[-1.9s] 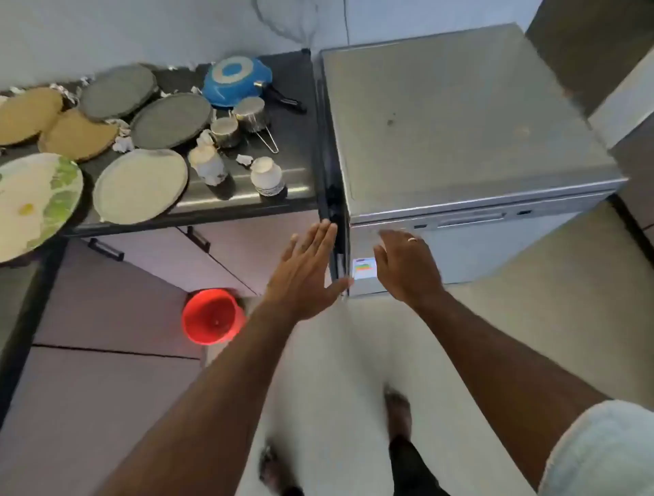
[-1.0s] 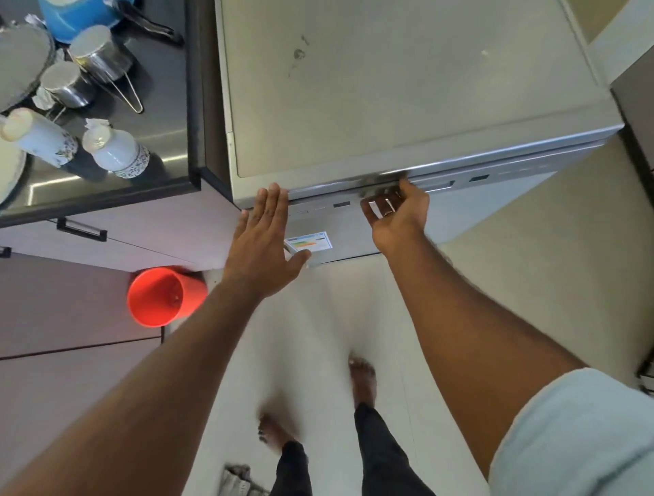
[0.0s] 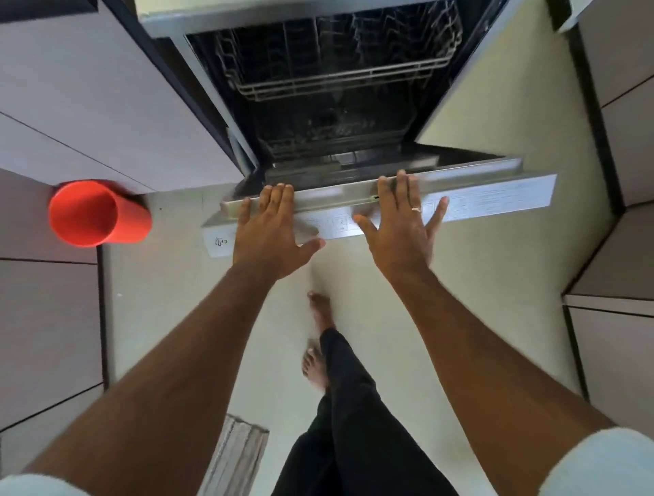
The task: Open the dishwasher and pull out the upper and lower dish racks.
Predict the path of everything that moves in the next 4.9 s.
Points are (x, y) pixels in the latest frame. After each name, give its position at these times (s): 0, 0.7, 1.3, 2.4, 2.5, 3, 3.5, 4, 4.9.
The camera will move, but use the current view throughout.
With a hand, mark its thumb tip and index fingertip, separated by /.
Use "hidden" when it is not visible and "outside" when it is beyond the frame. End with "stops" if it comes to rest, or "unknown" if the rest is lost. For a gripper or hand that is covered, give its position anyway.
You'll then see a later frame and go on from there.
dishwasher door: (373, 186) (360, 234) (353, 246) (349, 245) (347, 250) stops
upper wire dish rack: (337, 46) (337, 46) (337, 46) (337, 46) (337, 46) (337, 46) (337, 46) (349, 47) (353, 98)
left hand: (322, 233)/(287, 181) (352, 326)/(322, 292) (350, 361)/(331, 325) (335, 334)/(330, 306) (331, 322)/(327, 292) (320, 212)/(313, 169) (320, 131)/(310, 76) (322, 125)/(311, 74) (338, 218)/(329, 174)
right hand: (359, 210)/(385, 179) (371, 321)/(375, 285) (381, 341)/(375, 316) (380, 333)/(372, 312) (380, 321)/(372, 302) (354, 194)/(351, 183) (366, 113)/(363, 67) (372, 118)/(365, 73) (391, 206)/(383, 175)

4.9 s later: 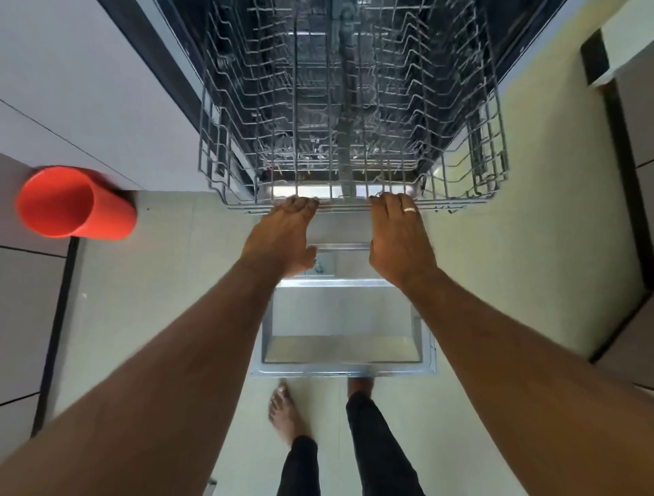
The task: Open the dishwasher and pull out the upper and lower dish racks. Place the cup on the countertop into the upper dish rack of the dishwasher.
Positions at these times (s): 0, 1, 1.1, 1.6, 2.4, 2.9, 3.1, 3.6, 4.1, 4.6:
upper wire dish rack: (349, 102) (347, 174) (347, 181) (345, 207) (350, 184) stops
left hand: (316, 245)/(313, 190) (301, 340)/(301, 286) (299, 351)/(300, 295) (291, 371)/(300, 319) (271, 352)/(275, 302) outside unknown
right hand: (383, 240)/(378, 201) (376, 340)/(368, 301) (374, 349)/(367, 310) (372, 379)/(367, 334) (329, 353)/(329, 311) outside unknown

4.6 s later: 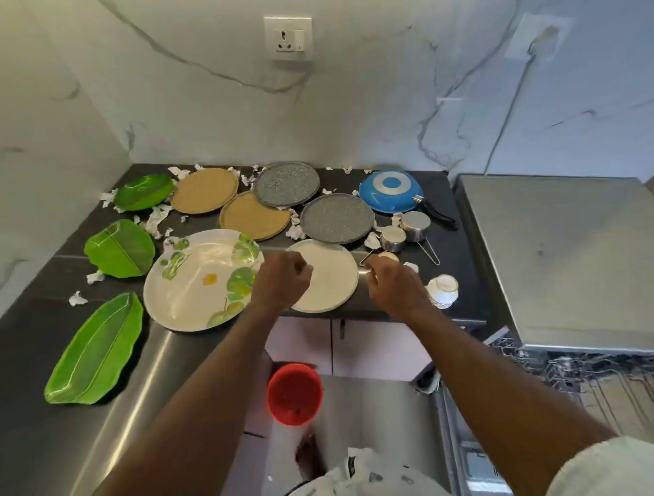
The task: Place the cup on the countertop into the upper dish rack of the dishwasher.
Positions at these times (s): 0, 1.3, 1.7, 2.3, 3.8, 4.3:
tall white mug: (388, 259) (394, 269) (424, 328) (529, 463) hidden outside
short white cup: (442, 290) (439, 293) (467, 343) outside (564, 480) (545, 479)
left hand: (307, 268)/(304, 273) (408, 279)/(389, 256) (442, 348)/(421, 318) (542, 495)/(526, 445) outside outside
right hand: (370, 274)/(365, 265) (434, 304)/(444, 276) (463, 365)/(477, 331) outside outside/(575, 467) outside/(549, 466)

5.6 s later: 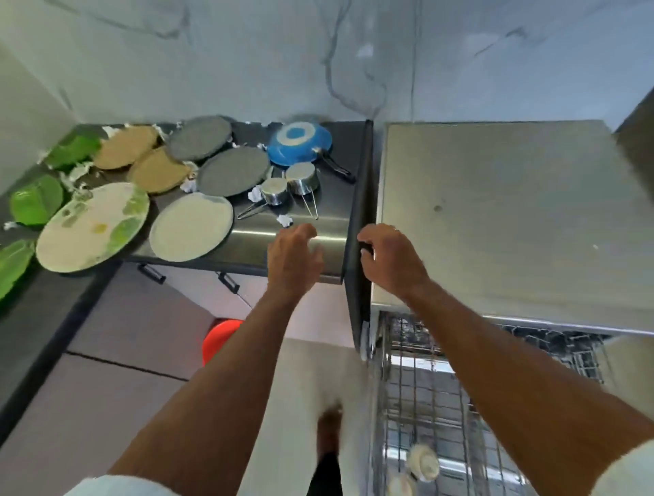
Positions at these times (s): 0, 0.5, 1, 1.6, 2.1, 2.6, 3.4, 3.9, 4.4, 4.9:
small steel measuring cup: (274, 191) (274, 191) (276, 185) (292, 201) (372, 326) (426, 389) (411, 391) (403, 392) stops
large steel measuring cup: (301, 178) (301, 178) (299, 171) (341, 197) (436, 314) (469, 394) (449, 375) (419, 361) (412, 362) (413, 370)
left hand: (317, 246)/(313, 239) (276, 196)/(258, 175) (283, 193)/(265, 170) (308, 207)/(284, 193) (399, 336)/(370, 329) (445, 407)/(416, 381) (417, 411)/(400, 390) (399, 379)/(393, 363) (392, 370)/(392, 366) (385, 351)/(386, 350)
right hand: (369, 251)/(364, 246) (298, 196)/(313, 169) (289, 183)/(311, 154) (326, 207)/(355, 183) (417, 336)/(447, 299) (449, 406)/(483, 376) (433, 388)/(462, 364) (415, 380)/(428, 345) (407, 383)/(423, 347) (417, 362)/(419, 341)

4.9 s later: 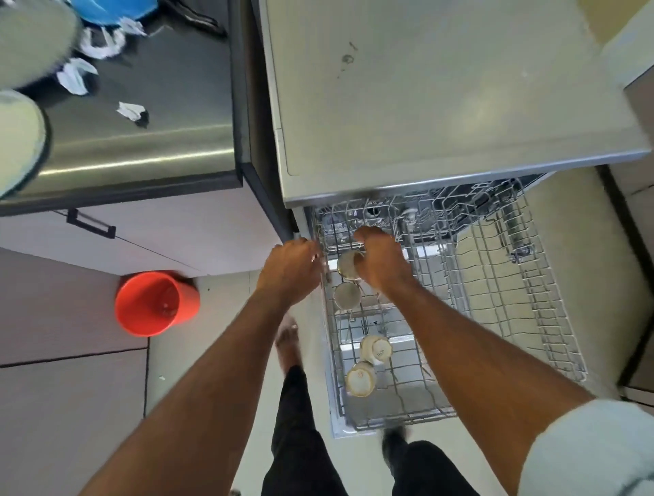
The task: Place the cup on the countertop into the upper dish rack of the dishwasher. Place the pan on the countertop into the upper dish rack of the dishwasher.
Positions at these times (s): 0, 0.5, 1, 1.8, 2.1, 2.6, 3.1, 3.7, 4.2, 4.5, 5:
blue frying pan: (112, 8) (112, 8) (112, 8) (112, 8) outside outside (127, 2) (289, 223) (446, 294) (495, 296) (489, 290)
left hand: (317, 255)/(318, 254) (189, 174)/(193, 182) outside outside outside outside (34, 65)/(41, 67) (210, 258)/(211, 268) (347, 321)/(349, 317) (407, 348)/(407, 347) (447, 346)/(439, 336)
right hand: (356, 258)/(355, 235) (271, 181)/(266, 187) (54, 44)/(59, 52) outside outside (147, 7)/outside (155, 64)/(177, 58) (313, 315)/(336, 304) (460, 376)/(479, 371) (501, 353)/(515, 351) (507, 348)/(515, 343)

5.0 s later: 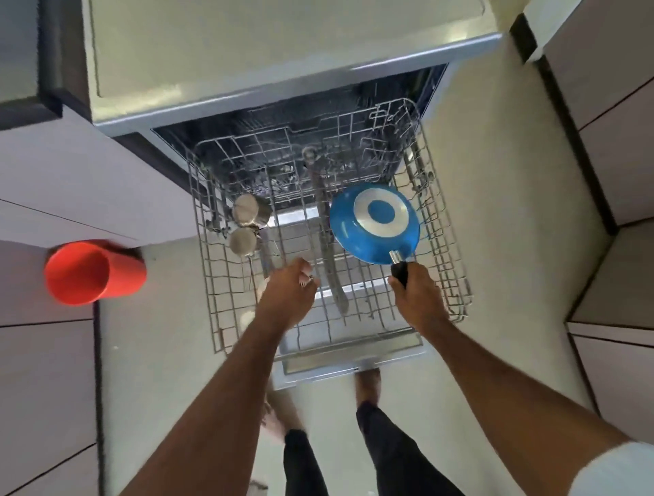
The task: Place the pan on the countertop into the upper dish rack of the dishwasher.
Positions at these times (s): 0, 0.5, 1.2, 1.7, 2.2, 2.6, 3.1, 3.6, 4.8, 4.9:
upper wire dish rack: (327, 230) (327, 230) (327, 230) (327, 230) (327, 230) (324, 236) (323, 233) (316, 186) (300, 106) (300, 107)
blue frying pan: (374, 223) (372, 200) (355, 220) (354, 225) stops
left hand: (315, 278)/(311, 270) (327, 290)/(325, 282) (320, 312)/(317, 303) (318, 329)/(314, 317) (322, 361)/(320, 344) (316, 398)/(313, 354) (311, 390)/(307, 347) (304, 328)/(298, 286) (276, 192)/(270, 138) (279, 194)/(270, 139)
right hand: (391, 280)/(403, 275) (383, 248)/(397, 242) (357, 269)/(370, 259) (362, 285)/(372, 262) (357, 347)/(353, 341) (365, 384)/(358, 346) (361, 376)/(354, 339) (353, 315)/(342, 278) (322, 176)/(307, 133) (322, 178)/(307, 133)

